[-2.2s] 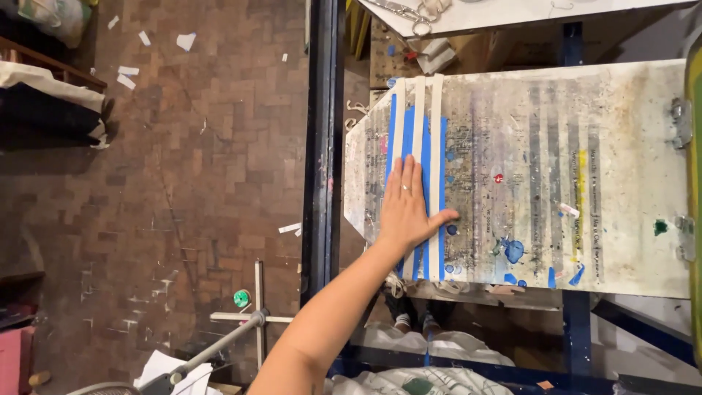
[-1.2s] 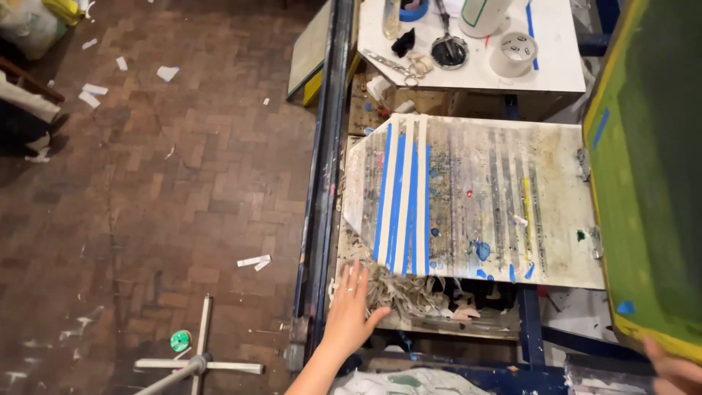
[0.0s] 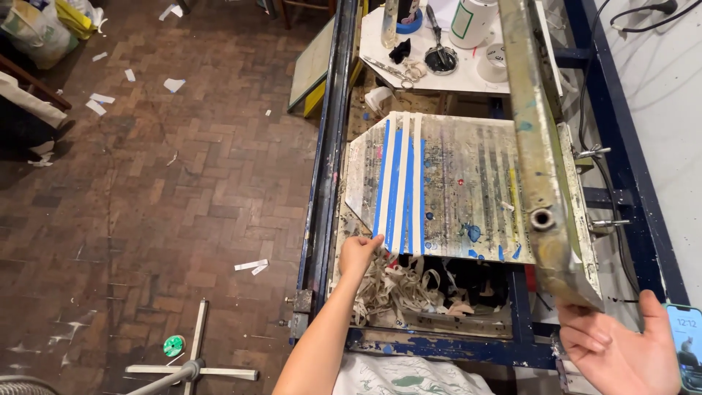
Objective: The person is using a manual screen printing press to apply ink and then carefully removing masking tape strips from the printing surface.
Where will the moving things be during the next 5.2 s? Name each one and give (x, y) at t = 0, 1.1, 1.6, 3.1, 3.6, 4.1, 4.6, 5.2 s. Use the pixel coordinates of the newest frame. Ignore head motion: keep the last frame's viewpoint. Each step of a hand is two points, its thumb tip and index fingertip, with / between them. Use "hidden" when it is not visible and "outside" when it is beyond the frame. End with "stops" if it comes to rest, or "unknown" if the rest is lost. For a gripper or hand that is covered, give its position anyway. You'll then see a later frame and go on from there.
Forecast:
green mesh printing screen with metal frame: (543, 159) (452, 203) (451, 193) stops
metal-handled squeegee: (594, 364) (594, 364) (594, 364) (411, 142) (410, 172) (406, 242) (396, 269) (397, 142)
left hand: (383, 234)/(367, 254) (365, 331)/(366, 311) (401, 305)/(408, 289) (400, 125)/(402, 125) (397, 153)/(398, 150) (394, 224)/(393, 221) (387, 256)/(388, 255) (391, 129)/(388, 129)
right hand: (640, 291)/(571, 285) (449, 282)/(434, 298) (566, 364)/(580, 364) (411, 130)/(415, 119) (403, 164)/(419, 147) (403, 236)/(417, 219) (404, 262)/(411, 251) (401, 143)/(410, 125)

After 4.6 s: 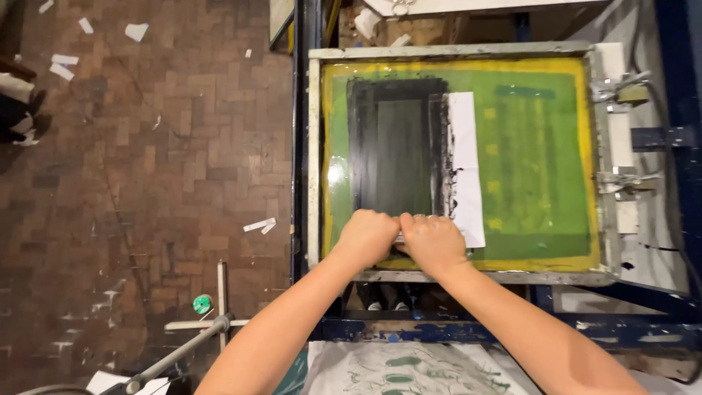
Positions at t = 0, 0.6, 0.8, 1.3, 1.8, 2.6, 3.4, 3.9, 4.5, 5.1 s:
green mesh printing screen with metal frame: (458, 165) (458, 165) (458, 165) (458, 165) (458, 165) (439, 171) (440, 160) (446, 154) (448, 153) (411, 161)
metal-handled squeegee: (400, 235) (393, 76) (385, 69) (387, 154) (399, 230) (408, 74) (403, 47) (397, 186) (488, 184) (597, 301)
left hand: (386, 236)/(387, 234) (380, 78)/(377, 77) (375, 74)/(370, 69) (376, 156)/(372, 151) (385, 233)/(384, 229) (351, 288)/(355, 272) (357, 290)/(364, 268) (355, 290)/(357, 271) (351, 292)/(352, 271) (331, 291)/(333, 268)
right hand: (405, 241)/(412, 230) (394, 94)/(405, 69) (386, 83)/(396, 60) (393, 164)/(398, 143) (407, 245)/(410, 224) (414, 95)/(430, 78) (403, 41)/(433, 39) (403, 194)/(427, 187) (490, 190)/(486, 184) (625, 316)/(596, 307)

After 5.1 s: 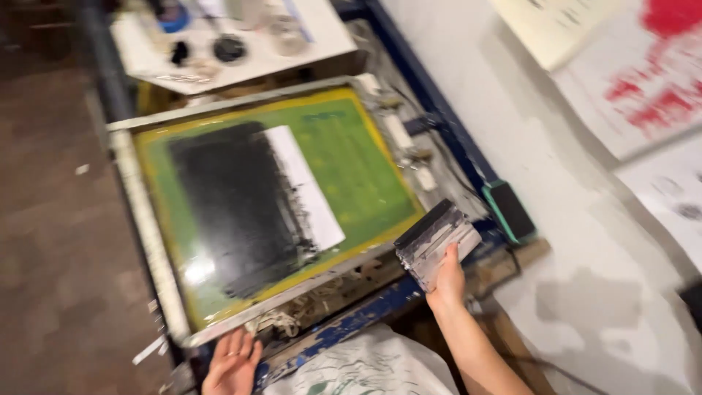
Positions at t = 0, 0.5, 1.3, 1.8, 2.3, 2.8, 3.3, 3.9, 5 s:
green mesh printing screen with metal frame: (269, 203) (263, 203) (358, 97) (345, 126) stops
metal-handled squeegee: (438, 244) (481, 252) (452, 241) (431, 232) stops
cream fabric ribbon strip: hidden hidden (226, 190) (226, 190) (226, 190) (226, 190) (225, 191) (230, 184) (238, 249)
left hand: (236, 357)/(229, 332) (214, 343)/(229, 326) (388, 252)/(409, 205) unknown
right hand: (453, 243)/(440, 248) (492, 257)/(485, 271) (394, 263)/(393, 278) (327, 290)/(323, 292) (322, 292)/(317, 292) (321, 294)/(318, 295) (287, 239)/(277, 242) (227, 179)/(220, 180) (252, 265)/(256, 254)

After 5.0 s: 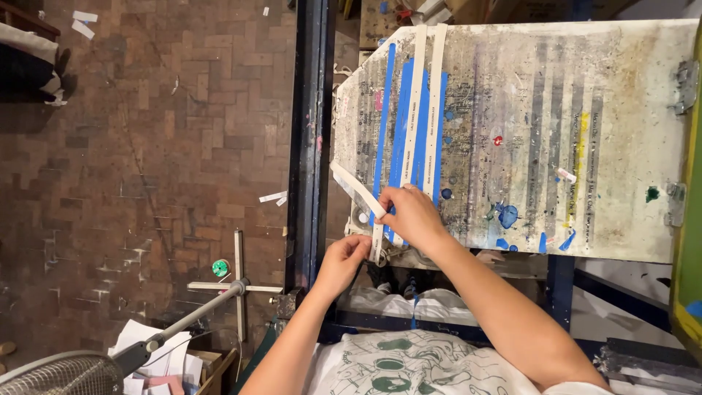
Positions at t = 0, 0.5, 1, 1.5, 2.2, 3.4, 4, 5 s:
cream fabric ribbon strip: (371, 202) (369, 207) (372, 209) (371, 208) (371, 207) (396, 127) stops
left hand: (369, 244)/(376, 244) (368, 260)/(373, 263) (374, 258)/(379, 263) (373, 257)/(377, 261) (368, 246)/(370, 238) (404, 47)/outside (408, 50)/outside (410, 53)/(396, 26)
right hand: (378, 224)/(386, 215) (377, 228)/(383, 219) (382, 225)/(386, 217) (381, 225)/(387, 217) (382, 225)/(386, 217) (386, 224)/(391, 190) (390, 224)/(388, 192) (396, 220)/(391, 170)

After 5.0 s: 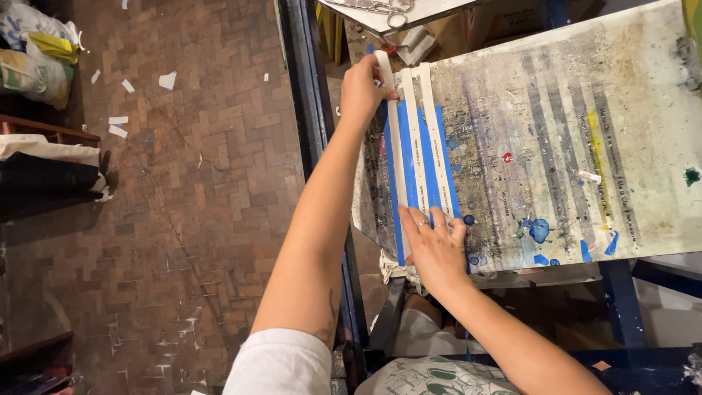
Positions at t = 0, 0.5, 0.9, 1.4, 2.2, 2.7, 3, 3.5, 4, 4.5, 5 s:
cream fabric ribbon strip: (398, 165) (399, 165) (399, 165) (395, 200) stops
cream fabric ribbon strip: (418, 161) (418, 161) (418, 161) (418, 161) (418, 161) (418, 161) (418, 161) (420, 174) (430, 183) (413, 192) (411, 192)
left hand: (396, 95)/(377, 76) (395, 106)/(393, 93) (397, 122)/(391, 93) (408, 174)/(391, 96) (408, 173)/(394, 90) (416, 288)/(413, 262) (431, 301)/(418, 272) (414, 300)/(423, 290) (464, 295)/(500, 286) (441, 303)/(463, 286) (429, 300)/(440, 283)
right hand: (420, 255)/(403, 209) (413, 269)/(403, 191) (412, 270)/(402, 193) (409, 273)/(401, 199) (435, 304)/(407, 266) (445, 308)/(436, 283) (443, 309)/(442, 279) (446, 291)/(438, 291) (500, 340)/(491, 337) (435, 268)/(434, 259) (433, 274)/(438, 262)

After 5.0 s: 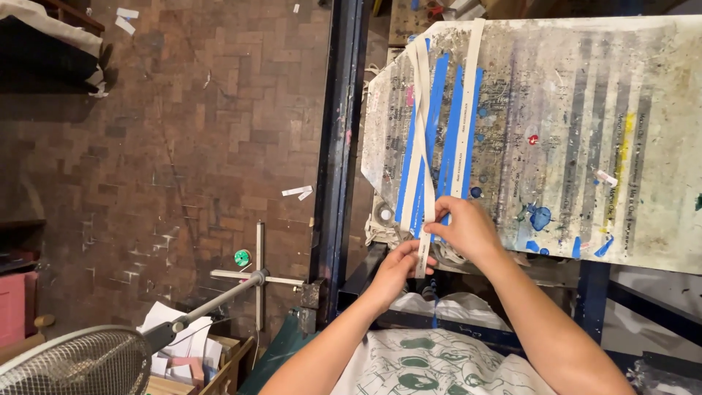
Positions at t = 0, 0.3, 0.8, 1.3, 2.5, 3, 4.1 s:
cream fabric ribbon strip: (423, 151) (424, 151) (424, 152) (424, 151) (457, 114) (439, 127) (437, 135)
left hand: (413, 257)/(427, 245) (414, 258)/(425, 246) (414, 258)/(425, 246) (418, 258)/(415, 255) outside (434, 210)/(431, 203) (459, 46)/outside
right hand: (425, 233)/(432, 223) (426, 234)/(433, 225) (426, 233)/(433, 226) (425, 233)/(433, 227) (426, 233)/(436, 227) (427, 230)/(433, 177) (433, 229)/(435, 178)

